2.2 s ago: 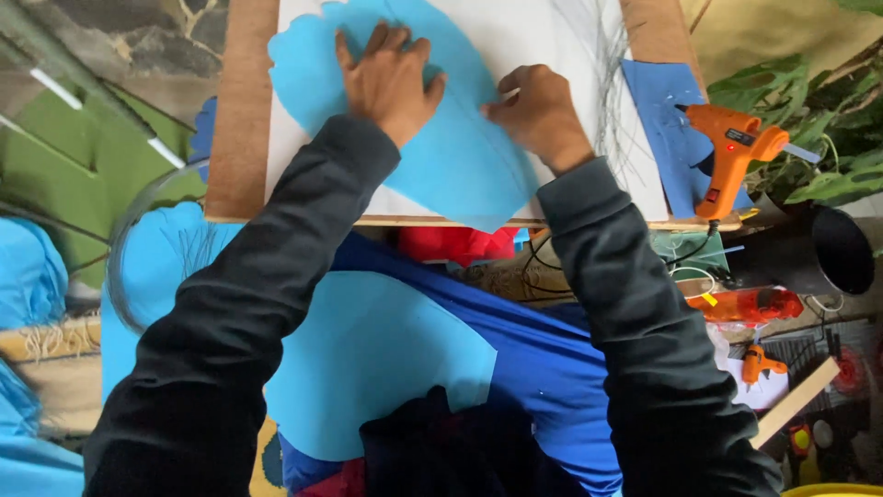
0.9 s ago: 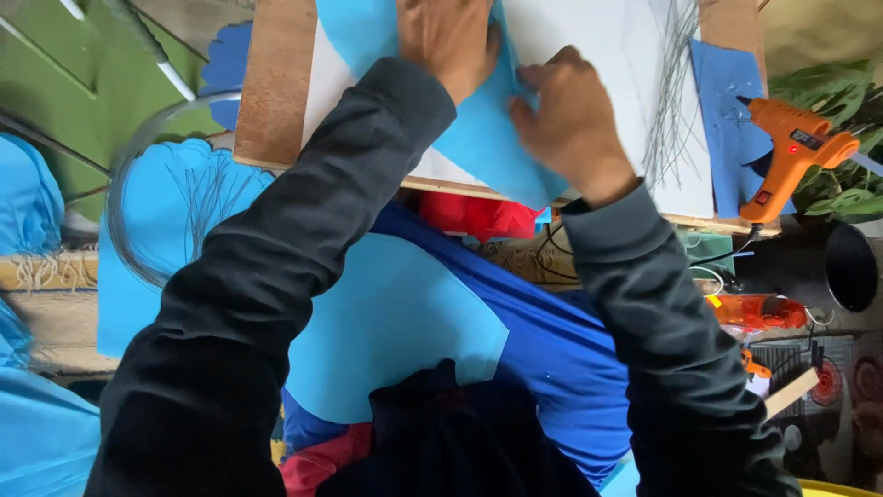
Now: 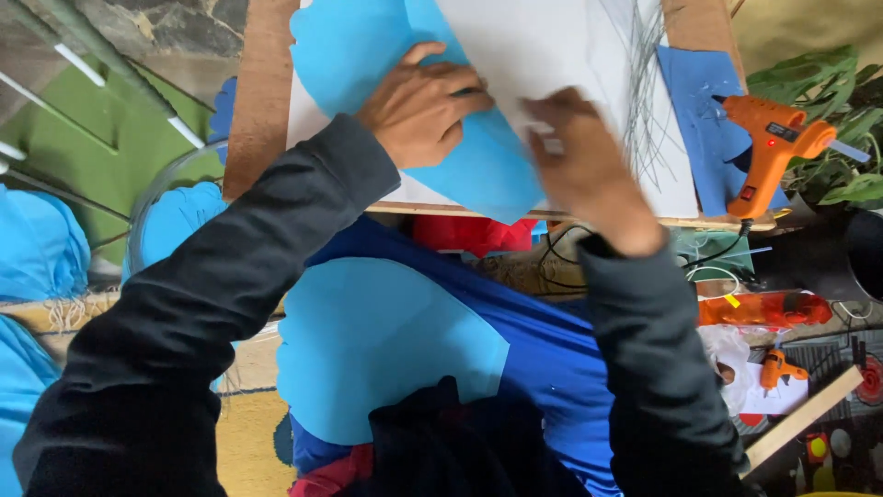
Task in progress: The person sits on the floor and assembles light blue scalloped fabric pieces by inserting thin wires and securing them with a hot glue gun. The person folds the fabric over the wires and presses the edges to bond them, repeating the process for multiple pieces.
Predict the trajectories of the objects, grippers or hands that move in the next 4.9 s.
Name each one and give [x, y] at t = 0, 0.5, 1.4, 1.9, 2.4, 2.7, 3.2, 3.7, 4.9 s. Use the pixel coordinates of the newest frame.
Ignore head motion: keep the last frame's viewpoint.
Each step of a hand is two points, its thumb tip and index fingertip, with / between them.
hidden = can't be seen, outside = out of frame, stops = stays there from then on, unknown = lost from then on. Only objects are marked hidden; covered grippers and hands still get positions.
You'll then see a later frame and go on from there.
light blue scalloped fabric petal with wire rib: [407, 97] [422, 103] [433, 94] [439, 91] [445, 97] [449, 91] [451, 95] stops
left hand: [451, 110]/[482, 103] [457, 117]/[493, 122] [508, 148]/[495, 126] [512, 173]/[516, 139] [508, 192]/[520, 158] [515, 201]/[537, 172] [506, 200]/[547, 185] [507, 204]/[536, 193] [507, 211]/[547, 211]
right hand: [529, 138]/[518, 111] [565, 229]/[574, 221] [569, 223]/[558, 189] [570, 223]/[562, 188] [582, 238]/[584, 222] stops

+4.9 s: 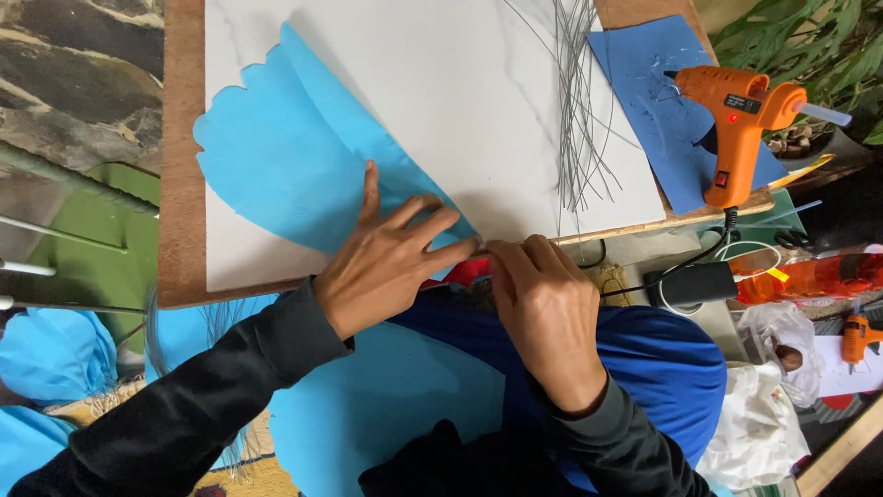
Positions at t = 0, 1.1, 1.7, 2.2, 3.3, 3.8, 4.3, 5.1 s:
light blue scalloped fabric petal with wire rib: [328, 163] [339, 169] [343, 172] [340, 172] [313, 215] [340, 208] [342, 212] [345, 198]
left hand: [429, 250]/[466, 241] [430, 243]/[441, 192] [436, 252]/[418, 181] [395, 202]/[399, 177] [376, 214]/[356, 168] [383, 154]/[348, 117] [245, 204]/[222, 154] [264, 218]/[256, 194]
right hand: [500, 261]/[497, 244] [507, 262]/[505, 246] [510, 267]/[507, 251] [500, 265]/[497, 258] [513, 194]/[529, 174] [612, 233]/[631, 205] [534, 245]/[542, 203] [419, 144]/[414, 109]

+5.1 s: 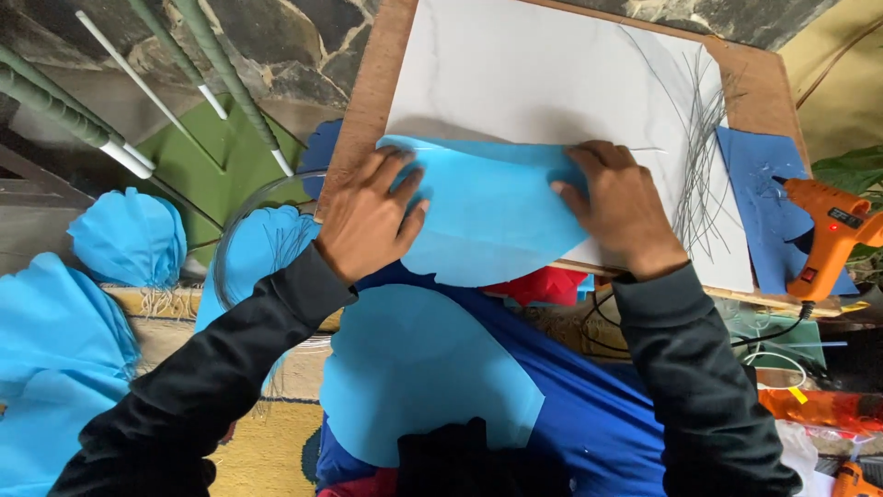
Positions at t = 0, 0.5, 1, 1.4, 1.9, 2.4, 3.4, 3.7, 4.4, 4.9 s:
light blue scalloped fabric petal with wire rib: [486, 207] [497, 198] [498, 198] [493, 192] [488, 185] [490, 189] [478, 199] [503, 184] [492, 178] [486, 174]
large orange hot glue gun: [835, 228] [835, 228] [835, 228] [835, 228] [835, 228] [829, 227] [817, 224] [862, 213] [522, 138] [490, 126]
left hand: [424, 198]/[420, 173] [429, 197]/[421, 160] [431, 202]/[415, 155] [434, 200]/[410, 160] [434, 203]/[412, 161] [426, 203]/[410, 161] [408, 200]/[403, 165] [423, 181]/[413, 150] [426, 180]/[416, 145] [425, 184]/[416, 143]
right hand: [562, 187]/[568, 156] [562, 182]/[567, 142] [542, 157]/[510, 143] [533, 142]/[509, 141] [532, 138]/[510, 130] [596, 177]/[588, 163] [785, 234]/[788, 231] [813, 239]/[819, 218] [515, 179]/[514, 171] [485, 162]/[500, 168]

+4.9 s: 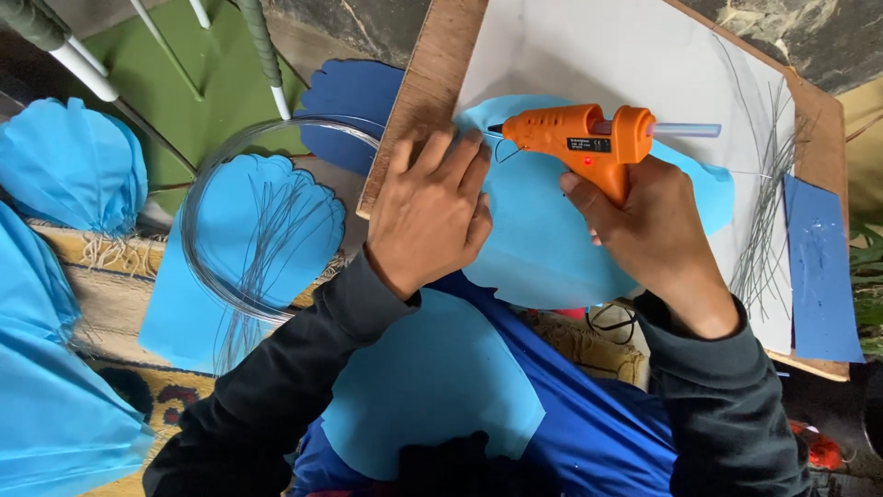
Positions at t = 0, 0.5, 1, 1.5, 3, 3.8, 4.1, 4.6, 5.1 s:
left hand: [484, 198]/[480, 144] [484, 197]/[479, 146] [483, 196]/[480, 145] [483, 195]/[477, 149] [459, 169]/[463, 131] stops

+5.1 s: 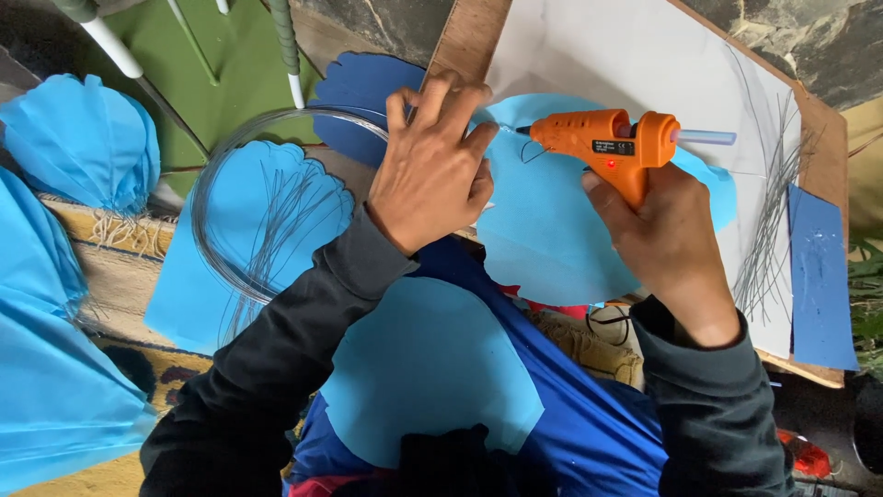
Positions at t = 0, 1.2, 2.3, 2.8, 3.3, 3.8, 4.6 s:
large orange hot glue gun: [608, 145] [614, 147] [619, 150] [623, 151] [634, 154] [643, 155] [658, 158]
right hand: [594, 184]/[613, 194] [600, 184]/[616, 182] [604, 184]/[623, 184] [609, 186]/[627, 184] [619, 189]/[637, 186] [626, 187]/[645, 185] [642, 192]/[658, 182]

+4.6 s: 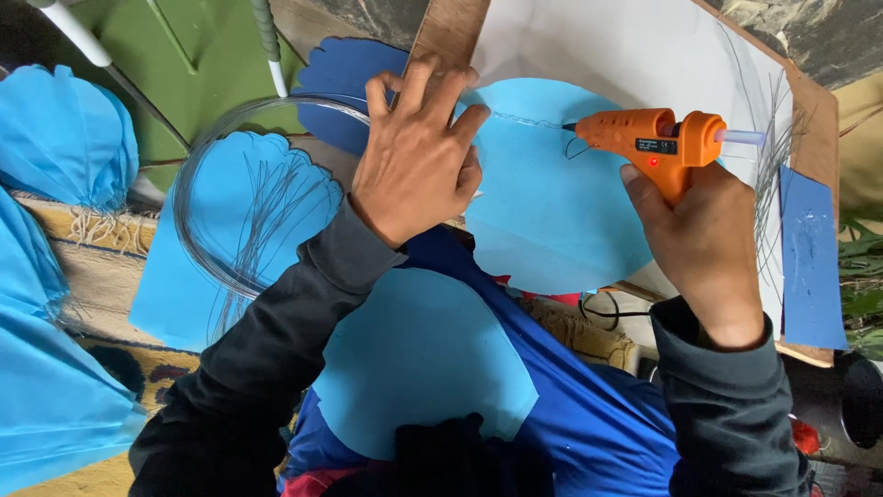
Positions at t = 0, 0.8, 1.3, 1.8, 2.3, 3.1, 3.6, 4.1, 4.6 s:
light blue scalloped fabric petal with wire rib: [571, 186] [573, 187] [570, 187] [569, 184] [568, 183] [573, 185] [564, 188] [552, 193] [547, 192]
large orange hot glue gun: [653, 144] [669, 151] [670, 154] [675, 161] [683, 168] [693, 176] [672, 184] [601, 141] [589, 136]
left hand: [465, 147]/[469, 111] [468, 146]/[472, 109] [469, 145]/[473, 109] [469, 140]/[472, 105] [464, 142]/[471, 111] [474, 142]/[478, 110] [470, 148]/[478, 113] [466, 147]/[490, 83] [464, 147]/[488, 76]
right hand: [637, 179]/[653, 168] [652, 184]/[671, 183] [654, 187]/[677, 186] [663, 191]/[685, 183] [668, 191]/[694, 182] [680, 200]/[706, 195] [656, 207]/[687, 190] [581, 171]/[606, 184] [570, 166]/[592, 167]

